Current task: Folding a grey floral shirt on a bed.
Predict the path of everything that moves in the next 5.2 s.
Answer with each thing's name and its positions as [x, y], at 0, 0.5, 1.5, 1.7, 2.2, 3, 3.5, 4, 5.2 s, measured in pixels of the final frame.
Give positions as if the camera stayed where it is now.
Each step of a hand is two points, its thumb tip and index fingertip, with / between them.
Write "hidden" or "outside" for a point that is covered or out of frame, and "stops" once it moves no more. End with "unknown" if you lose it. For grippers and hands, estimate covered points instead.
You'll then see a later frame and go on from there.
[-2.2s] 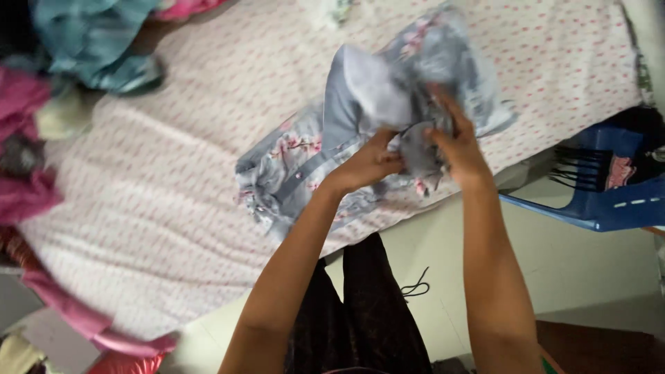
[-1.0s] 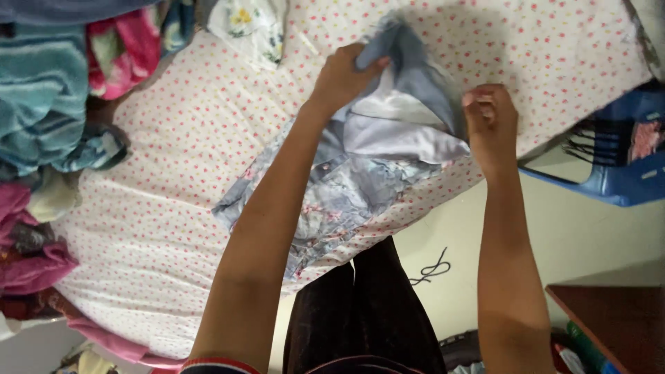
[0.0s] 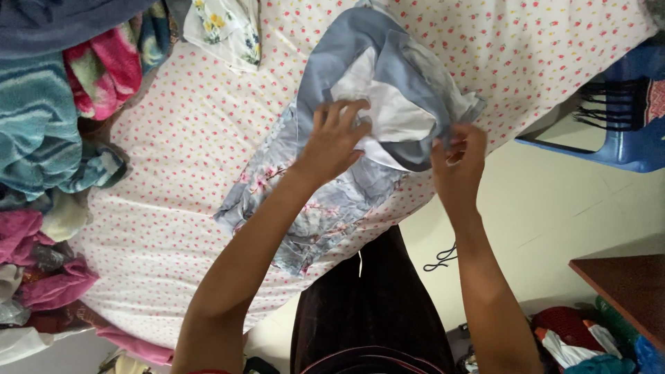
grey floral shirt: [348, 145] [346, 148] [344, 146] [351, 146] [382, 134] [355, 142] [342, 148] [356, 138] [351, 122]
left hand: [359, 155]/[366, 130] [350, 72]/[353, 32] [346, 62]/[331, 34] [314, 104]/[293, 67] [285, 171]/[261, 154] [248, 202]/[235, 199] [370, 183]/[361, 162] [378, 86]/[367, 68] [405, 86]/[385, 47]
right hand: [434, 146]/[442, 138] [404, 88]/[419, 68] [420, 95]/[435, 83] [432, 130]/[447, 124] [367, 200]/[383, 197] [331, 232]/[339, 232] [381, 190]/[400, 160] [434, 120]/[436, 115] [432, 81]/[425, 57]

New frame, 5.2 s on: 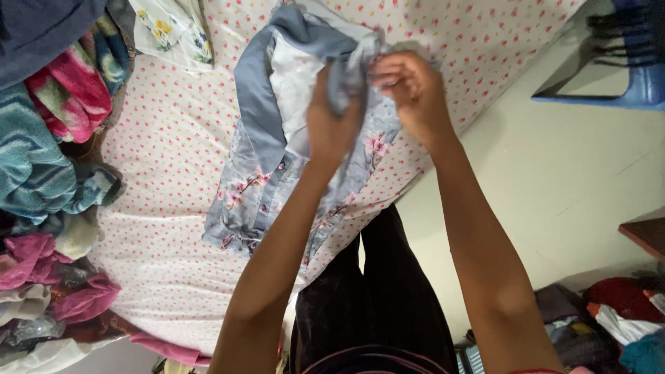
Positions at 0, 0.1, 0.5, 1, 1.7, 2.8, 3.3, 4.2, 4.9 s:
grey floral shirt: [306, 140] [306, 141] [308, 138] [303, 131] [305, 136] [343, 145] [334, 170] [346, 176] [341, 168]
left hand: [359, 96]/[332, 58] [341, 94]/[319, 60] [360, 100]/[337, 62] [370, 104]/[345, 59] [346, 115]/[348, 96] [255, 207]/[246, 206] [242, 219]/[229, 200] [242, 214]/[251, 200] [270, 167]/[279, 151]
right hand: [390, 86]/[377, 63] [398, 73]/[389, 58] [381, 64]/[385, 43] [378, 45]/[394, 43] [427, 102]/[436, 104] [331, 238]/[337, 232] [338, 245]/[355, 241] [347, 253]/[374, 230] [386, 199]/[392, 189]

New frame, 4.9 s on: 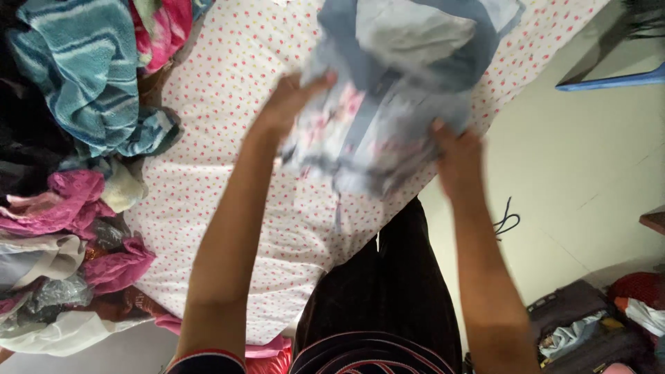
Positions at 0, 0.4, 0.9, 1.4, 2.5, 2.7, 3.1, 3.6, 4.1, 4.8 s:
grey floral shirt: [395, 88] [403, 33] [379, 88] [383, 90] [367, 152] [370, 149] [371, 136] [371, 122] [364, 111] [392, 16]
left hand: [332, 77]/[335, 78] [301, 39]/[302, 26] [324, 154]/[320, 134] [317, 87]/[320, 91] [325, 194]/[322, 172] [322, 164]/[316, 143] [313, 120]/[305, 114] [324, 136]/[304, 133] [328, 180]/[311, 152] [312, 24]/outside
right hand: [439, 122]/[442, 117] [478, 95]/[490, 60] [413, 145]/[421, 123] [427, 104]/[450, 84] [420, 177]/[423, 147] [422, 151]/[433, 124] [428, 117]/[446, 102] [416, 137]/[430, 124] [402, 176]/[409, 157] [447, 42]/outside

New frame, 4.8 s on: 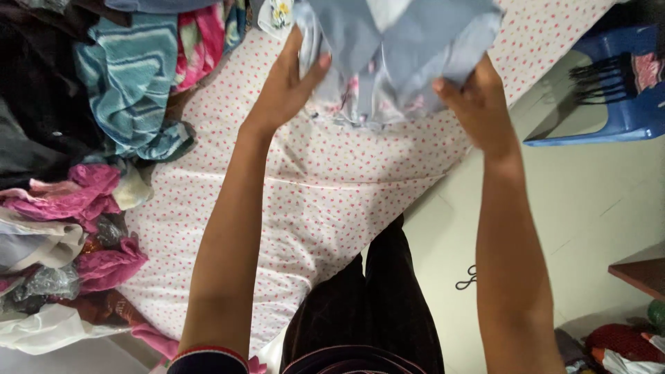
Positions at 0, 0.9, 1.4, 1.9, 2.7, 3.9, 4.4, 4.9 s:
grey floral shirt: [393, 57] [366, 91] [366, 119] [355, 94] [363, 144] [369, 65] [364, 158] [363, 157]
left hand: [328, 60]/[313, 18] [315, 151]/[303, 133] [318, 209]/[322, 194] [294, 102]/[309, 105] [283, 141]/[303, 169] [306, 118]/[309, 107] [326, 181]/[326, 171] [318, 158]/[313, 150]
right hand: [437, 79]/[454, 35] [406, 154]/[427, 128] [399, 212]/[393, 207] [424, 103]/[406, 117] [454, 167]/[429, 181] [418, 118]/[414, 98] [412, 185]/[411, 177] [408, 164]/[418, 144]

